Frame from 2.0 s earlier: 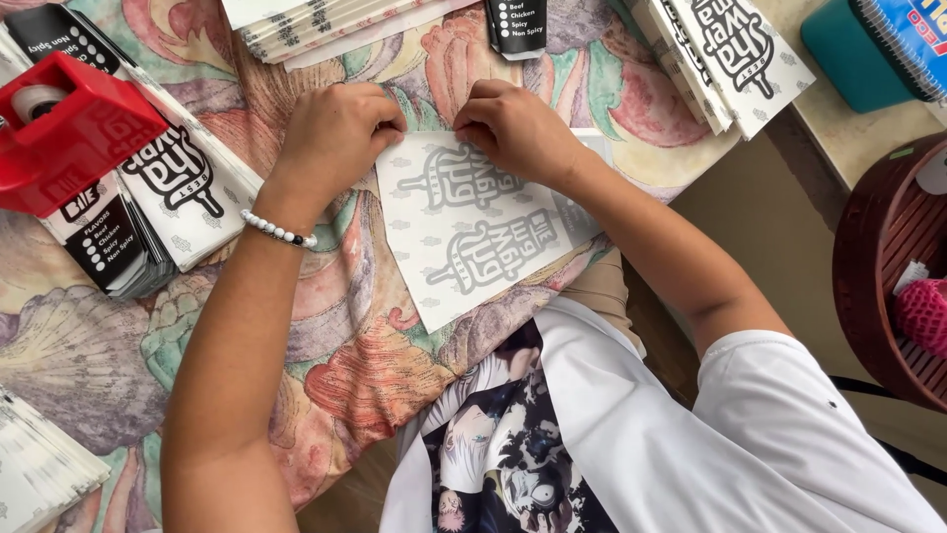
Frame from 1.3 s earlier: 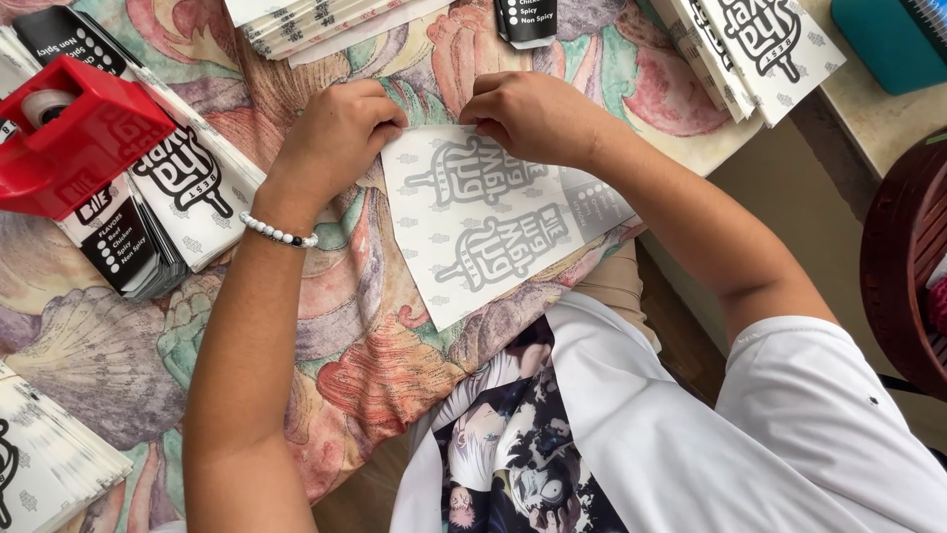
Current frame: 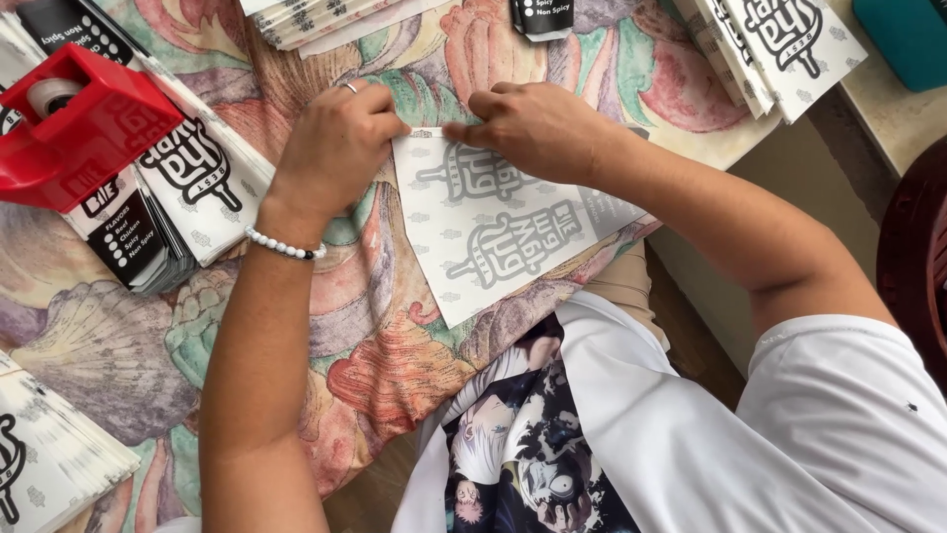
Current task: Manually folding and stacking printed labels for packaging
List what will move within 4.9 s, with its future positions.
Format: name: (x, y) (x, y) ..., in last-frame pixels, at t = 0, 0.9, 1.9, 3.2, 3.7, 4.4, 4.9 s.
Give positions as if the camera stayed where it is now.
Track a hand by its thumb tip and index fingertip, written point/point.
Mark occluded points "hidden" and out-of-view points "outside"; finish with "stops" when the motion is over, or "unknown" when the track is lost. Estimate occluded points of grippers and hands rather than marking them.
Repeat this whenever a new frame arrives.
left hand: (405, 136)/(403, 132) (415, 170)/(428, 137) (423, 178)/(436, 131) (428, 175)/(463, 129) (447, 177)/(468, 129) (454, 171)/(503, 130) (457, 170)/(505, 130)
right hand: (494, 133)/(444, 125) (494, 129)/(453, 133) (589, 115)/(555, 120) (618, 127)/(551, 125) (601, 134)/(523, 119) (603, 138)/(547, 122) (644, 133)/(646, 143)

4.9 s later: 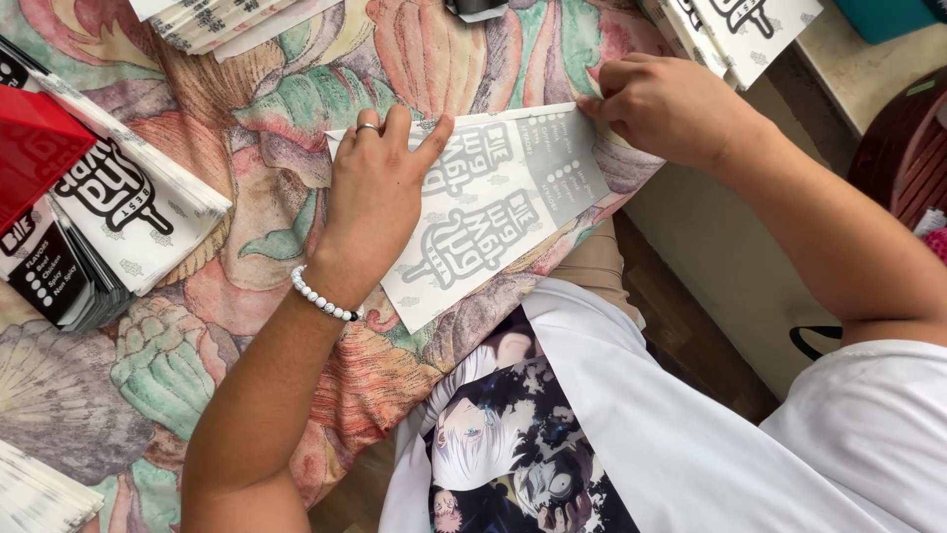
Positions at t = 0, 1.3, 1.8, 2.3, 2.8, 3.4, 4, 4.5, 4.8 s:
printed shawarma paper label: (471, 207) (458, 216) (457, 211) (452, 213) (452, 218) (464, 208) (482, 155) (435, 83) (425, 86)
left hand: (396, 166)/(443, 119) (380, 173)/(391, 129) (377, 173)/(391, 131) (368, 177)/(364, 131) (368, 176)/(375, 127) (431, 168)/(416, 119) (467, 148)/(424, 136) (389, 137)/(384, 139) (385, 142)/(386, 140)
right hand: (590, 110)/(595, 120) (437, 148)/(433, 143) (545, 132)/(539, 123) (484, 132)/(478, 134) (441, 157)/(429, 145) (567, 136)/(546, 108) (618, 141)/(640, 35) (508, 160)/(517, 78) (499, 133)/(499, 88)

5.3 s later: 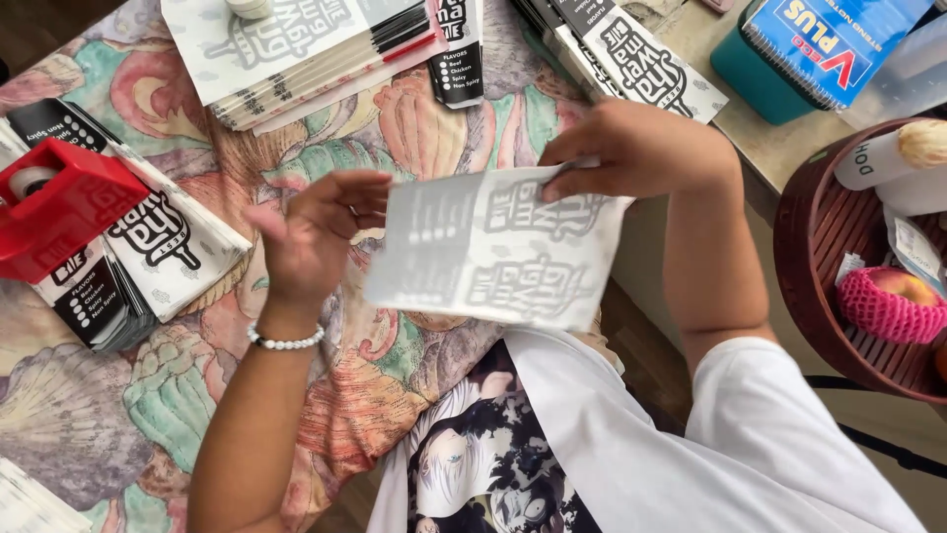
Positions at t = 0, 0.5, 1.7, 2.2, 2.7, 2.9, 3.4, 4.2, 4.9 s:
printed shawarma paper label: (500, 244) (482, 199) (447, 178) (421, 148) (423, 160) (424, 157) (419, 158) (421, 158) (410, 171)
left hand: (255, 212)/(379, 183) (375, 213)/(374, 193) (312, 217)/(309, 214) (316, 204)/(298, 194) (326, 209)/(303, 192) (325, 213)/(304, 193) (325, 217)/(304, 193) (322, 205)/(309, 180) (309, 220)/(309, 201)
right hand: (545, 198)/(549, 186) (463, 169)/(487, 138) (525, 127)/(551, 83) (490, 121)/(487, 100) (486, 136)/(482, 115) (488, 137)/(488, 120) (480, 146)/(477, 96) (489, 128)/(485, 89) (480, 177)/(482, 157)

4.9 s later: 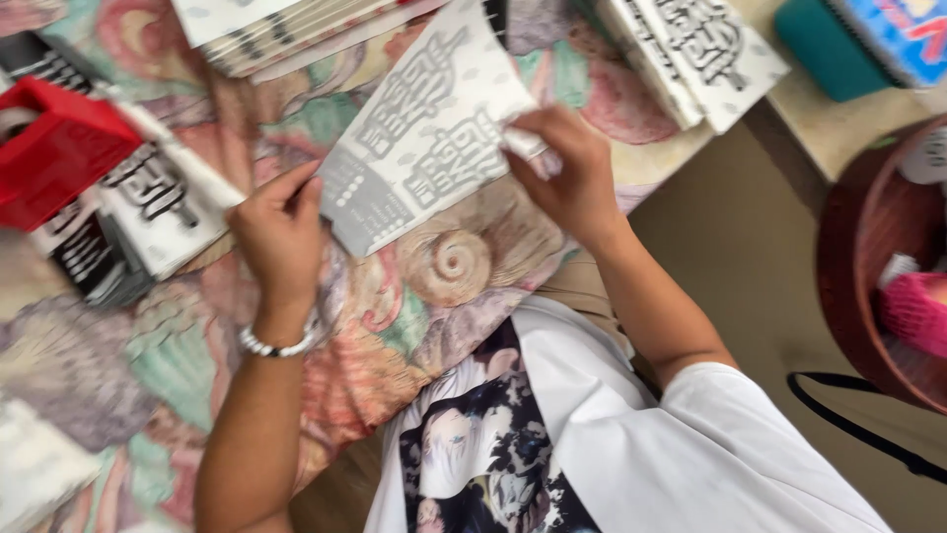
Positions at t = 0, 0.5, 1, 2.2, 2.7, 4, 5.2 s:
printed shawarma paper label: (426, 136) (459, 149) (458, 153) (450, 160) (444, 160) (455, 156) (453, 160)
left hand: (316, 183)/(316, 162) (373, 229)/(383, 213) (383, 242)/(394, 226) (384, 244)/(393, 239) (375, 236)/(386, 223) (370, 247)/(388, 237) (369, 243)/(388, 235)
right hand: (502, 148)/(506, 125) (435, 260)/(424, 245) (431, 221)/(422, 217) (443, 209)/(446, 207) (478, 193)/(479, 189) (534, 166)/(514, 163) (497, 89)/(483, 105)

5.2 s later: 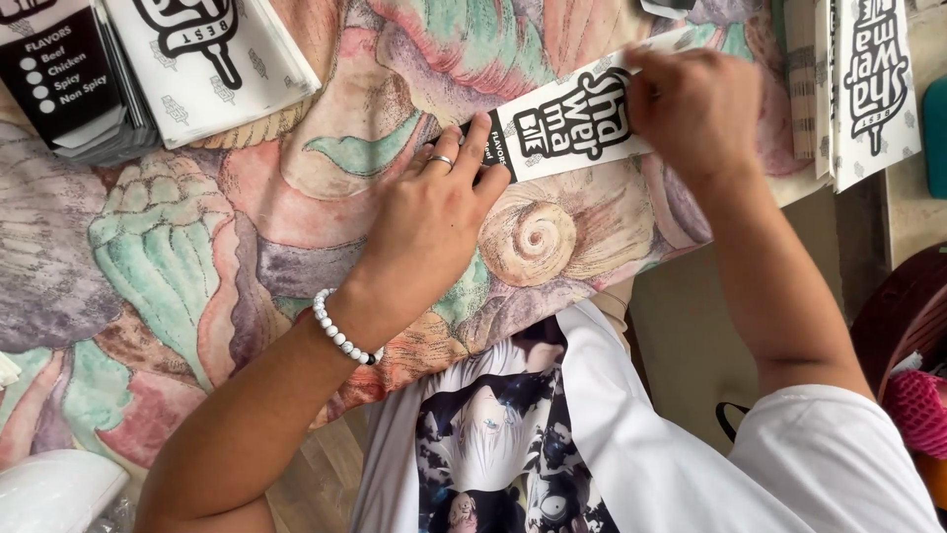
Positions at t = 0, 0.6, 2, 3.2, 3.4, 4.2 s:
printed shawarma paper label: (574, 121) (582, 114) (579, 115) (603, 145) (647, 132) (872, 65)
left hand: (448, 188)/(472, 186) (454, 201)/(527, 160) (497, 159)/(461, 136) (522, 132)/(523, 131) (567, 103)/(542, 113) outside
right hand: (649, 53)/(618, 64) (611, 183)/(589, 157) (710, 70)/(655, 39) (690, 139)/(695, 138) (810, 105)/(821, 75) (914, 17)/(914, 27)

